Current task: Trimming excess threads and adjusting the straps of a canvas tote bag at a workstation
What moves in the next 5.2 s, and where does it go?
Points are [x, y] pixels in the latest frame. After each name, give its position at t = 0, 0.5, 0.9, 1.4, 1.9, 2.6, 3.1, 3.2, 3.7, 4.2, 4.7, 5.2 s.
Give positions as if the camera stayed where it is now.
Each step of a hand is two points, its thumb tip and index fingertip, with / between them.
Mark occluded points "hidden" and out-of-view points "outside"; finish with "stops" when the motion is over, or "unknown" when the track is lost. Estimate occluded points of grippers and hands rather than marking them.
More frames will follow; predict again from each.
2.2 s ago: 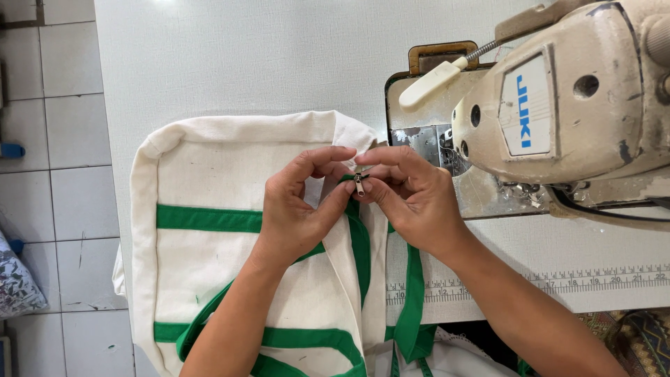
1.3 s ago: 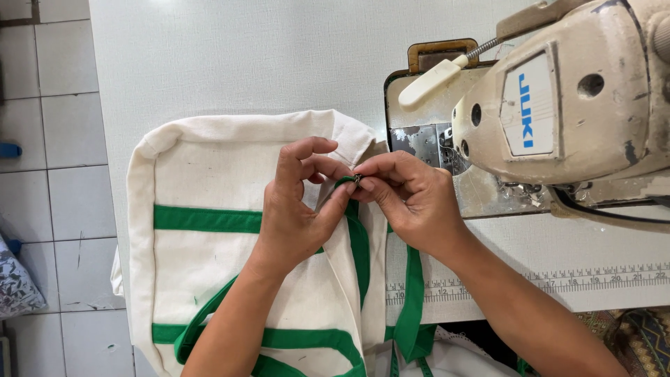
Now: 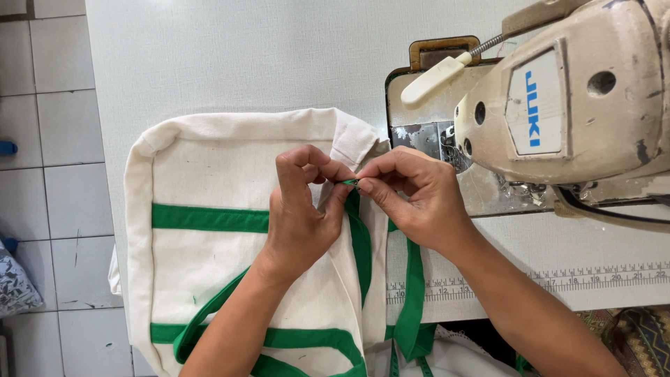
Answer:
left hand: [347, 184]/[325, 158] [357, 184]/[353, 167] [353, 182]/[355, 176] [356, 179]/[359, 176] [357, 181]/[366, 180] [356, 183]/[364, 180] [359, 180]/[356, 182] [357, 179]/[352, 182] [358, 178]/[359, 181] [354, 178]/[346, 182] [360, 179]/[364, 173] [358, 176]/[359, 182]
right hand: [360, 179]/[362, 177] [366, 172]/[366, 173] [364, 174]/[363, 172] [366, 174]/[366, 166] [368, 179]/[366, 174] [368, 183]/[365, 175] [365, 186]/[364, 169] [362, 191]/[362, 164] [365, 182]/[367, 175] [361, 186]/[362, 163] [368, 172]/[366, 166] [365, 178]/[367, 174]

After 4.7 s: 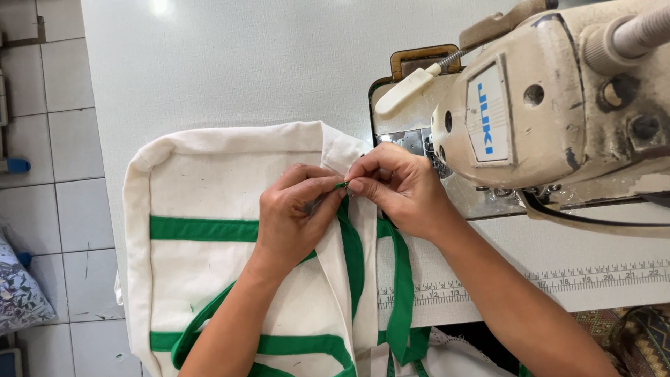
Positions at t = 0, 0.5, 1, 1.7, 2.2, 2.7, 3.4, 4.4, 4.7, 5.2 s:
white canvas tote bag with green straps: [253, 278] [253, 276] [250, 278] [247, 280] [246, 283] [247, 287] [247, 290] [255, 287] [253, 285] [249, 287]
left hand: [344, 188]/[347, 182] [342, 186]/[343, 191] [337, 180]/[337, 187] [336, 190]/[342, 189] [332, 188]/[335, 190] [334, 191]/[337, 189] [336, 191]/[335, 196] [347, 198]/[350, 196] [346, 196]/[359, 196] [348, 196]/[338, 177]
right hand: [351, 181]/[350, 175] [348, 187]/[351, 183] [344, 192]/[347, 172] [343, 191]/[344, 178] [342, 187]/[343, 177] [342, 182]/[344, 173] [341, 194]/[344, 188] [355, 172]/[358, 180] stops

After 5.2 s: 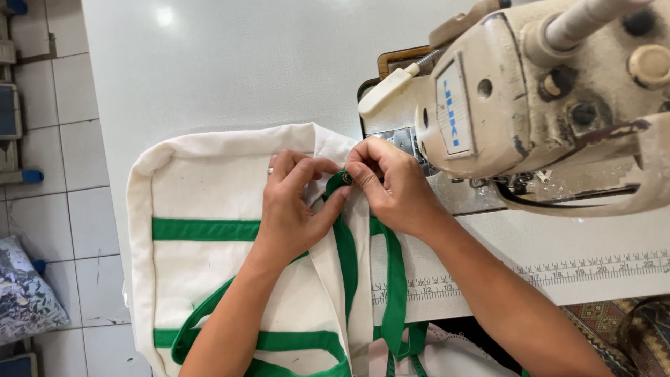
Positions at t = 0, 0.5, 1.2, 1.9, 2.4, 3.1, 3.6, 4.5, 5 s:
white canvas tote bag with green straps: [252, 274] [252, 274] [253, 276] [250, 279] [252, 314] [248, 323] [238, 312] [233, 305] [230, 309]
small metal zipper slider: [347, 178] [345, 179] [351, 176] [339, 181] [323, 196] hidden hidden hidden hidden
left hand: [345, 188]/[335, 169] [340, 185]/[333, 181] [346, 182]/[338, 188] [339, 192]/[328, 201] [309, 186]/[310, 183] [326, 196]/[320, 194] [264, 139]/[264, 139] [281, 242]/[253, 231] [270, 233]/[285, 202]
right hand: [350, 163]/[351, 175] [351, 168]/[348, 173] [359, 164]/[358, 170] [356, 162]/[340, 164] [350, 187]/[345, 183] [326, 211]/[329, 202] [319, 271]/[326, 275] [315, 257]/[320, 263] [311, 257]/[312, 263]

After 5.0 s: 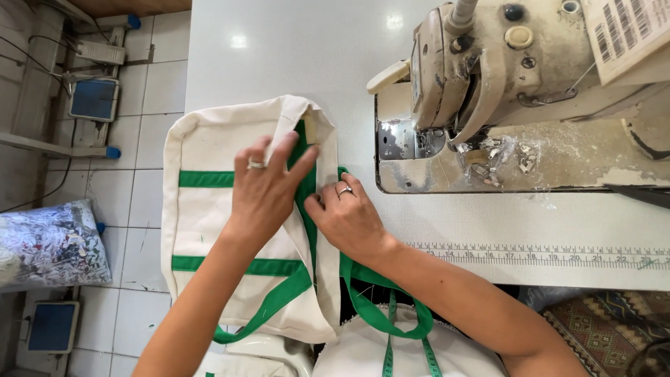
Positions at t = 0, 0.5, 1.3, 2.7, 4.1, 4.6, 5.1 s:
white canvas tote bag with green straps: [252, 220] [247, 227] [247, 228] [248, 211] [250, 208] [257, 214] [272, 235]
small metal zipper slider: hidden hidden hidden hidden hidden [312, 194] [319, 208]
left hand: [292, 174]/[306, 148] [307, 195]/[292, 141] [303, 178]/[285, 150] [303, 213]/[301, 213] [299, 196]/[310, 199] [298, 202]/[299, 198] [307, 204]/[315, 206]
right hand: [319, 196]/[319, 202] [316, 197]/[317, 194] [302, 206]/[306, 208] [308, 195]/[311, 193] [319, 196]/[319, 196] [311, 206]/[310, 181] [327, 208]/[319, 209]

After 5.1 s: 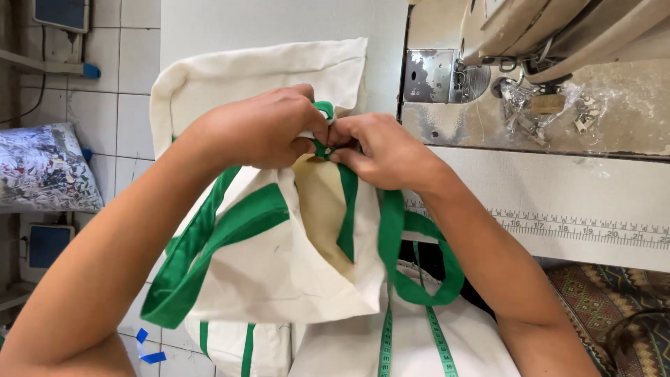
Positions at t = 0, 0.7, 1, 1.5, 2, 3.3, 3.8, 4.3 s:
white canvas tote bag with green straps: [270, 180] [268, 178] [274, 182] [275, 182] [279, 178] [259, 193] [237, 195] outside
left hand: [313, 146]/[323, 149] [321, 165]/[322, 161] [319, 168]/[322, 159] [323, 151]/[315, 159] [324, 148]/[316, 169] [321, 106]/[302, 73] [267, 49]/[255, 62] outside
right hand: [337, 154]/[328, 153] [336, 160]/[335, 163] [337, 161]/[334, 164] [337, 163]/[328, 161] [336, 163]/[328, 161] [340, 187]/[338, 180] [324, 188]/[325, 191] outside/[230, 370]

